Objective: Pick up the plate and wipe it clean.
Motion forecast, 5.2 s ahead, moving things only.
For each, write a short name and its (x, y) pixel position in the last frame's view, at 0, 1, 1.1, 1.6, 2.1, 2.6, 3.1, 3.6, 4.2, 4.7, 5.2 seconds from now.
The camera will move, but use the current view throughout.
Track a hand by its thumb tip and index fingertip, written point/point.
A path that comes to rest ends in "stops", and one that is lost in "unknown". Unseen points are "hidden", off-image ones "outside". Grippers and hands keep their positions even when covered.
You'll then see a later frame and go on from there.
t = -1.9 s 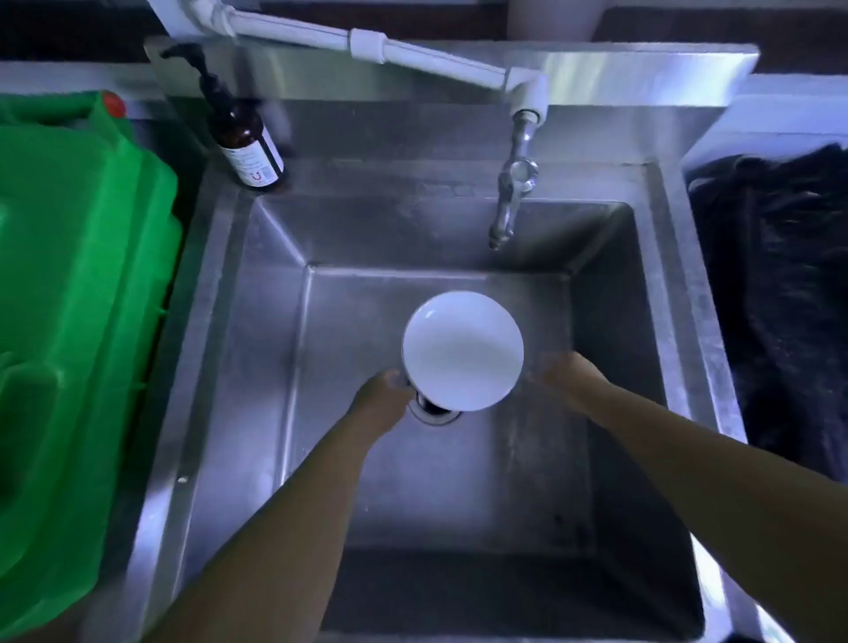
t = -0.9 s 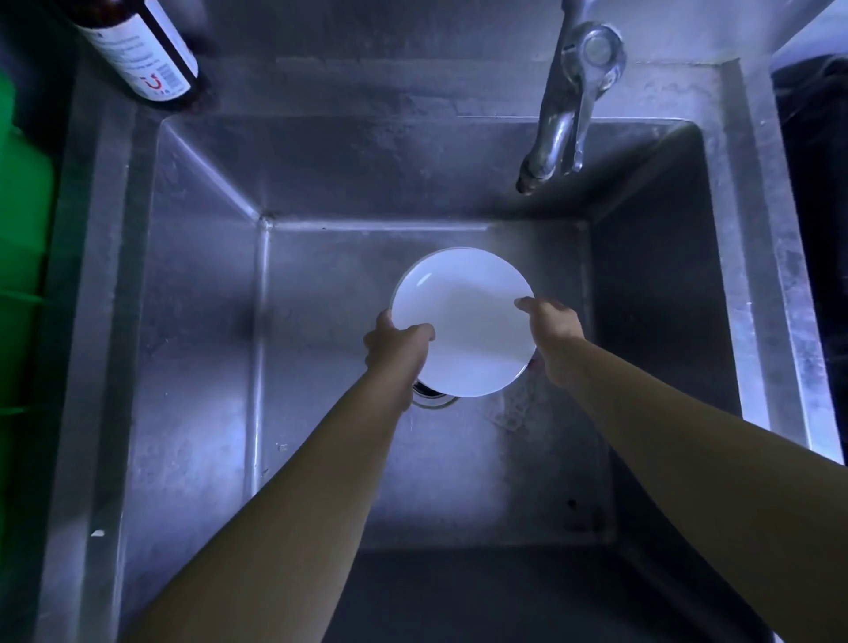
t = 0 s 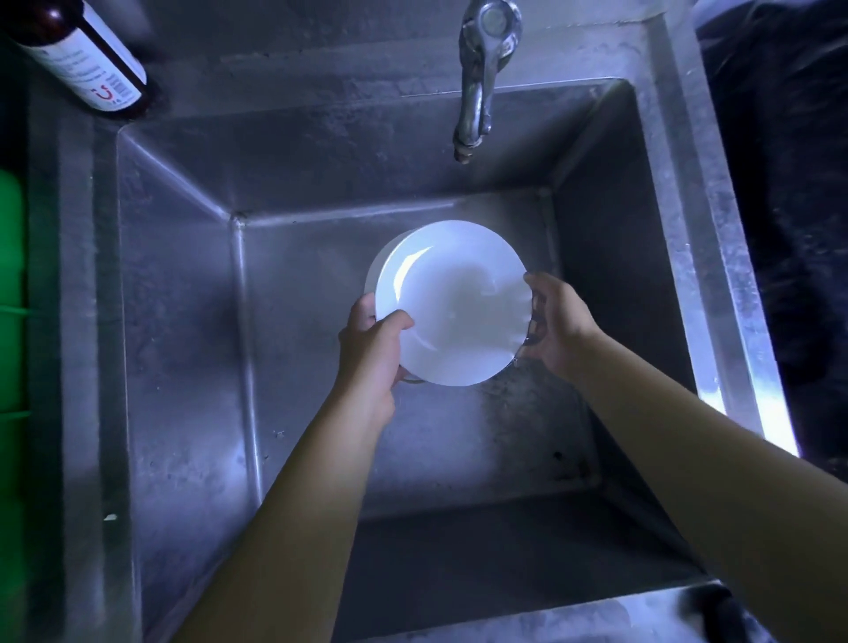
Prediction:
white round plate: (453, 302) outside outside hidden outside outside outside outside outside outside outside
gray cloth with black trim: (718, 614) (718, 614) (718, 614) (718, 614) (718, 614) (718, 614) (718, 614) (718, 614) (749, 596) (772, 603) outside
left hand: (404, 320)/(396, 291) outside/(822, 525) outside unknown
right hand: (522, 286)/(506, 288) (657, 381)/(588, 374) (672, 388)/(597, 383) (710, 429)/(626, 427) (752, 499)/(673, 486) (656, 516)/(607, 499) (742, 513)/(663, 476) outside/(696, 642) outside/(740, 599) outside/(783, 602) outside

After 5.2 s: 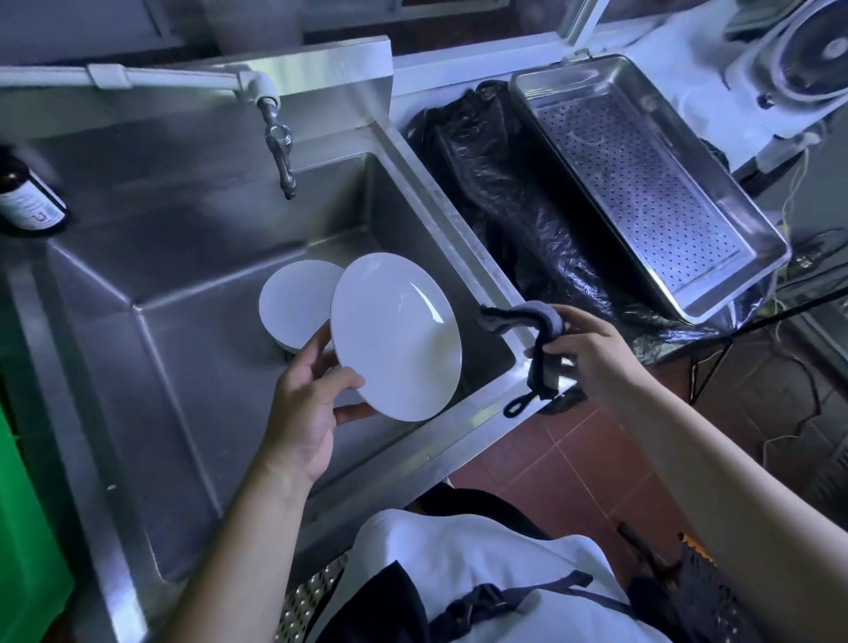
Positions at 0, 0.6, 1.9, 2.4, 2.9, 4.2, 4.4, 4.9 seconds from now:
white round plate: (396, 337) (395, 374) (401, 389) (387, 373) (383, 365) (418, 400) (423, 394) (422, 385)
gray cloth with black trim: (534, 342) (548, 408) (534, 380) (547, 241) (559, 302) (566, 385) (573, 374) (561, 376)
left hand: (358, 379)/(357, 322) (353, 414)/(354, 354) (378, 435)/(356, 377) (359, 415)/(341, 358) (352, 407)/(341, 351) (389, 442)/(377, 390) (393, 436)/(383, 383) (391, 425)/(384, 372)
right hand: (553, 352)/(530, 323) (546, 372)/(546, 404) (526, 350)/(513, 358) (539, 269)/(522, 234) (567, 249)/(545, 249) (578, 384)/(578, 370) (574, 367)/(572, 358) (564, 362)/(559, 348)

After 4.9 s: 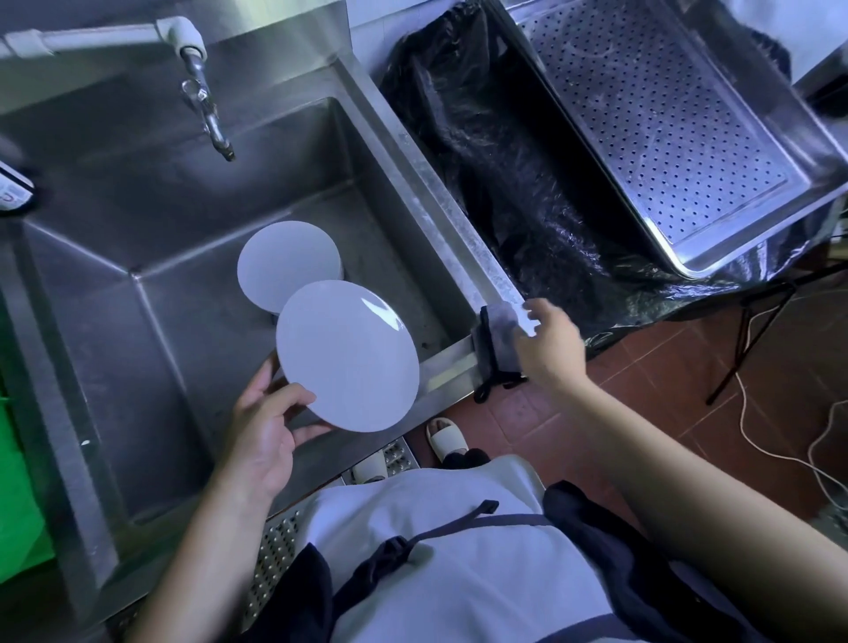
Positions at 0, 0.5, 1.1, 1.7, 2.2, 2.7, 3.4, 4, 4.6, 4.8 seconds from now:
white round plate: (347, 355) (355, 332) (383, 259) (317, 266) (329, 275) (366, 269) (299, 270) (296, 281) (350, 282) (341, 274)
gray cloth with black trim: (502, 345) (488, 306) (263, 221) (296, 347) (413, 333) (434, 92) (320, 315) (468, 317) (298, 309) (339, 365)
left hand: (310, 396)/(305, 343) (317, 386)/(305, 316) (324, 336)/(315, 253) (278, 354)/(247, 283) (292, 372)/(233, 293) (331, 357)/(277, 274) (266, 386)/(199, 296) (249, 387)/(180, 306) (305, 401)/(228, 300) (284, 401)/(229, 298)
right hand: (521, 327)/(520, 311) (496, 303)/(493, 296) (300, 268)/(265, 216) (353, 371)/(325, 381) (446, 327)/(414, 336) (446, 121)/(437, 84) (360, 358)/(273, 343) (454, 281)/(456, 301) (328, 266)/(282, 251) (362, 335)/(298, 320)

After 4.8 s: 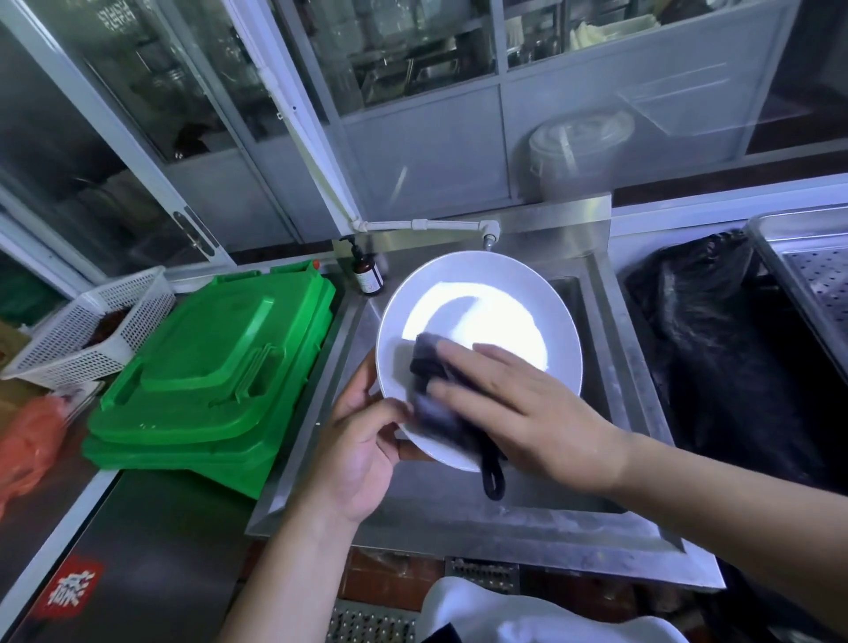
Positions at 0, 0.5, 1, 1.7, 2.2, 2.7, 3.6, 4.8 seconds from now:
white round plate: (478, 359) (501, 348) (498, 339) (466, 322) (506, 341) (455, 331) (477, 357) (425, 372)
gray cloth with black trim: (448, 404) (464, 369) (511, 263) (483, 398) (545, 266) (504, 402) (426, 364) (431, 380)
left hand: (412, 412)/(418, 344) (429, 407)/(439, 333) (439, 399)/(429, 326) (417, 391)/(407, 324) (453, 411)/(444, 334) (409, 400)/(398, 330) (417, 384)/(430, 343) (385, 385)/(400, 368)
right hand: (472, 399)/(438, 365) (474, 404)/(437, 355) (518, 295)/(510, 238) (496, 450)/(459, 391) (533, 292)/(536, 237) (541, 442)/(493, 402) (400, 436)/(406, 343) (419, 452)/(423, 406)

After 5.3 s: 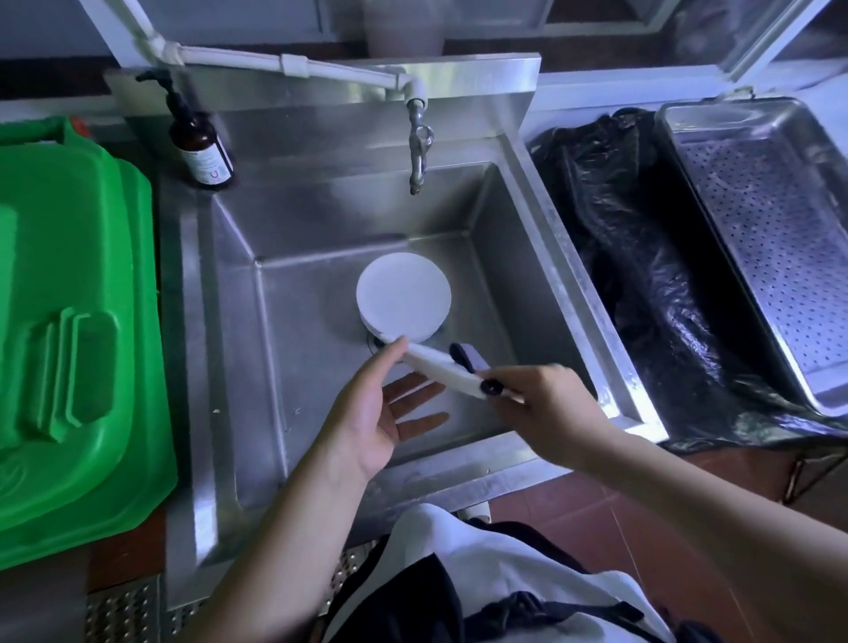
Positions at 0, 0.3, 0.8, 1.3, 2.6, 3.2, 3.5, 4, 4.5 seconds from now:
white round plate: (444, 370) (470, 366) (448, 368) (448, 362) (563, 311) (549, 315) (593, 317) (573, 321) (572, 330)
gray cloth with black trim: (473, 365) (574, 381) (558, 395) (577, 299) (476, 301) (490, 362) (533, 381) (615, 356) (681, 312)
left hand: (407, 341)/(416, 346) (369, 341)/(382, 313) (381, 383)/(404, 336) (418, 402)/(431, 347) (512, 335)/(518, 294) (467, 311)/(513, 327) (537, 313)/(563, 351) (503, 289)/(541, 281) (539, 323)/(529, 290)
right hand: (500, 397)/(489, 399) (529, 373)/(523, 367) (518, 365)/(512, 370) (568, 309)/(568, 290) (489, 346)/(469, 285) (505, 399)/(477, 362) (544, 411)/(512, 395) (622, 381)/(618, 342) (675, 333)/(683, 269)

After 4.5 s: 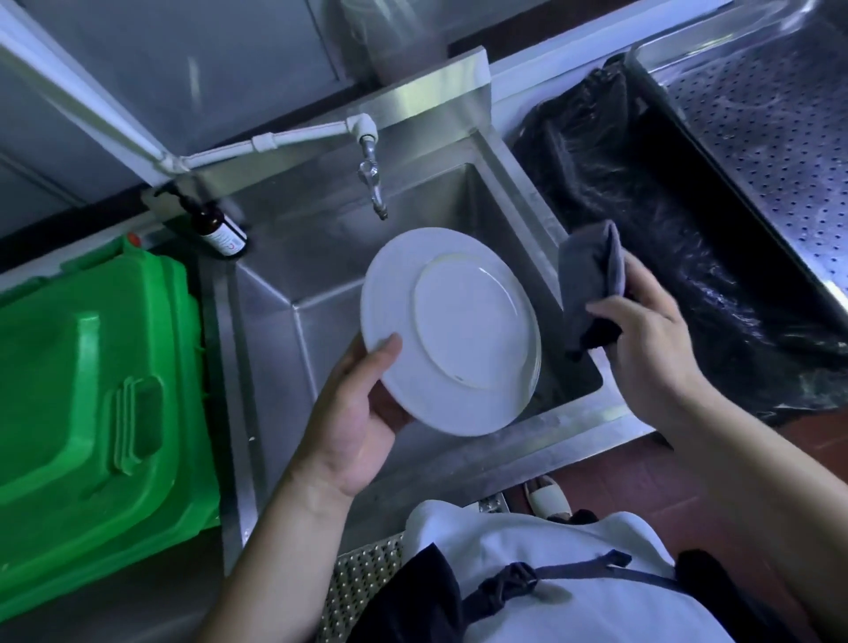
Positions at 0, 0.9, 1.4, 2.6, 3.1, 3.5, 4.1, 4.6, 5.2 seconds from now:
white round plate: (450, 331) (435, 348) (440, 379) (545, 329) (520, 317) (543, 348) (511, 338) (508, 329) (569, 339)
gray cloth with black trim: (591, 288) (389, 313) (416, 317) (591, 244) (563, 337) (739, 294) (533, 251) (580, 368) (648, 202)
left hand: (402, 333)/(411, 302) (425, 393)/(415, 332) (442, 433)/(417, 374) (530, 428)/(464, 346) (480, 411)/(468, 339) (519, 439)/(448, 353) (471, 409)/(437, 333) (504, 363)/(488, 311) (541, 413)/(514, 344)
right hand: (590, 310)/(581, 243) (394, 294)/(364, 262) (419, 279)/(397, 278) (602, 239)/(583, 196) (576, 389)/(538, 390) (743, 232)/(715, 228) (551, 284)/(528, 224) (572, 346)/(565, 310) (671, 203)/(630, 187)

